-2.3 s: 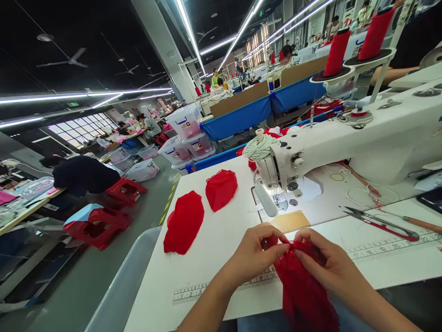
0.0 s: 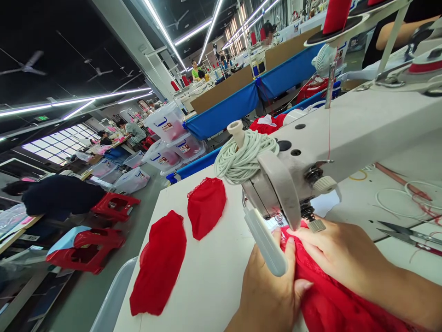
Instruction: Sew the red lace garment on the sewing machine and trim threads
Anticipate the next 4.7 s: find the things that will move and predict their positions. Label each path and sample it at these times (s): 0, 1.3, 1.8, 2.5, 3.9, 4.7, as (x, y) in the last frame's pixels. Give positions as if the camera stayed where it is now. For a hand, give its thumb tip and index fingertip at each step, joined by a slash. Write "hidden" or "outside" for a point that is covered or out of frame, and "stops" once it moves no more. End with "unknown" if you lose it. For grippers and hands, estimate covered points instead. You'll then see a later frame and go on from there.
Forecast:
red lace garment: (333, 295) (336, 300) (335, 300) (337, 304) (334, 295) (340, 301)
left hand: (313, 288)/(289, 240) (306, 277)/(287, 236) (303, 275)/(287, 235) (303, 276)/(286, 234) (309, 279)/(287, 237) (316, 295)/(293, 239)

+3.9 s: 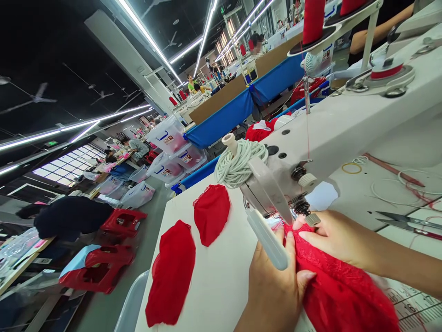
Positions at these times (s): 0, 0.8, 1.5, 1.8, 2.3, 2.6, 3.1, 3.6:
red lace garment: (338, 286) (346, 292) (346, 291) (346, 289) (345, 288) (345, 287) (345, 285) (340, 282)
left hand: (314, 273)/(290, 235) (323, 288)/(296, 237) (326, 295)/(295, 234) (327, 295)/(293, 234) (329, 297)/(296, 237) (328, 297)/(296, 237) (327, 293)/(296, 235) (321, 289)/(293, 234)

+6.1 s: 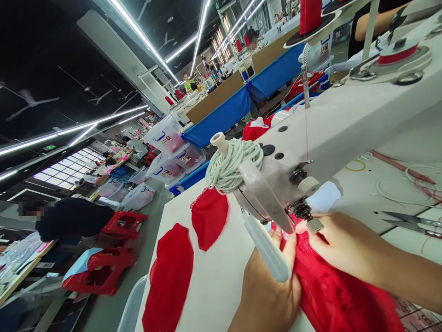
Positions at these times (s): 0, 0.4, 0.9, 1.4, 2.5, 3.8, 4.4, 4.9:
red lace garment: (333, 290) (335, 289) (338, 290) (337, 288) (347, 292) (348, 291) (345, 299) outside
left hand: (293, 268)/(292, 237) (329, 308)/(296, 238) (327, 310)/(294, 237) (317, 297)/(290, 234) (312, 293)/(291, 235) (314, 294)/(293, 237) (315, 297)/(293, 240) (271, 278)/(270, 289)

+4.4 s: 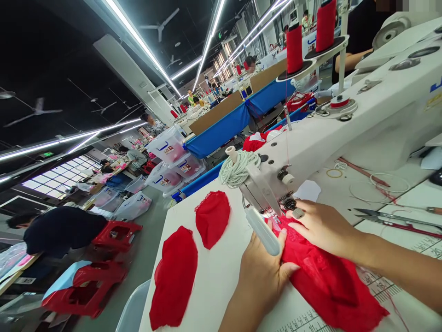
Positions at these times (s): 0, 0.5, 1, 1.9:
red lace garment: (325, 275) (295, 316) (303, 331) outside
red-handled thread snips: (397, 221) (397, 221) (354, 233) (282, 253)
left hand: (300, 270)/(285, 232) (267, 263)/(267, 274) (269, 266)/(259, 256) (273, 267)/(266, 250)
right hand: (294, 219)/(294, 226) (301, 279)/(302, 290) unknown

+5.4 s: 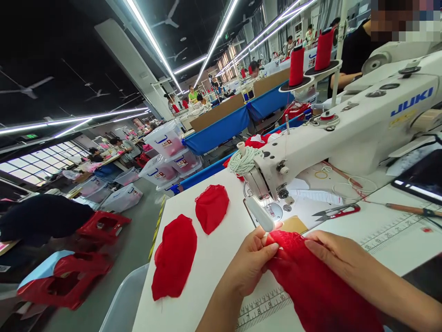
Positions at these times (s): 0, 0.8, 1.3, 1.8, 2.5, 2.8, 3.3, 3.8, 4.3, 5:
red lace garment: (314, 286) (319, 273) (319, 276) (304, 287) (303, 276) (314, 279) (314, 279) (311, 287) (304, 286) (308, 286)
left hand: (286, 244)/(272, 245) (281, 239)/(271, 248) (277, 234)/(269, 245) (274, 229)/(278, 257) (279, 239)/(278, 246) (286, 247)/(287, 245) (292, 252)/(288, 253) (283, 240)/(277, 246) (285, 240)/(280, 245) (283, 237)/(287, 245)

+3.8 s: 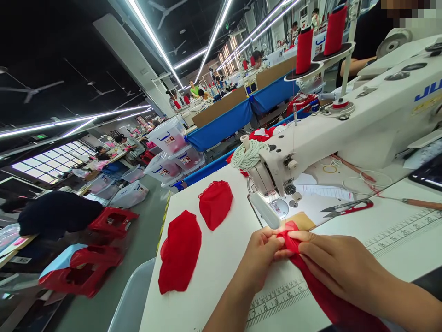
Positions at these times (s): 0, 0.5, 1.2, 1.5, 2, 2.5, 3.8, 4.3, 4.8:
red-handled thread snips: (347, 207) (347, 207) (347, 207) (347, 207) (347, 207) (347, 207) (346, 211) (344, 226) (311, 238)
left hand: (291, 238)/(284, 244) (292, 239)/(287, 243) (291, 235)/(295, 243) (288, 236)/(286, 238) (290, 233)/(297, 238) (302, 241)/(296, 232) (300, 244)/(296, 230) (300, 241)/(299, 236) (301, 242)/(296, 228)
right hand: (310, 251)/(304, 261) (308, 254)/(300, 258) (310, 246)/(296, 247) (304, 248)/(309, 266) (306, 238)/(297, 238) (300, 233)/(304, 245) (359, 218)/(356, 212) (351, 226)/(348, 228) (325, 245)/(312, 239)

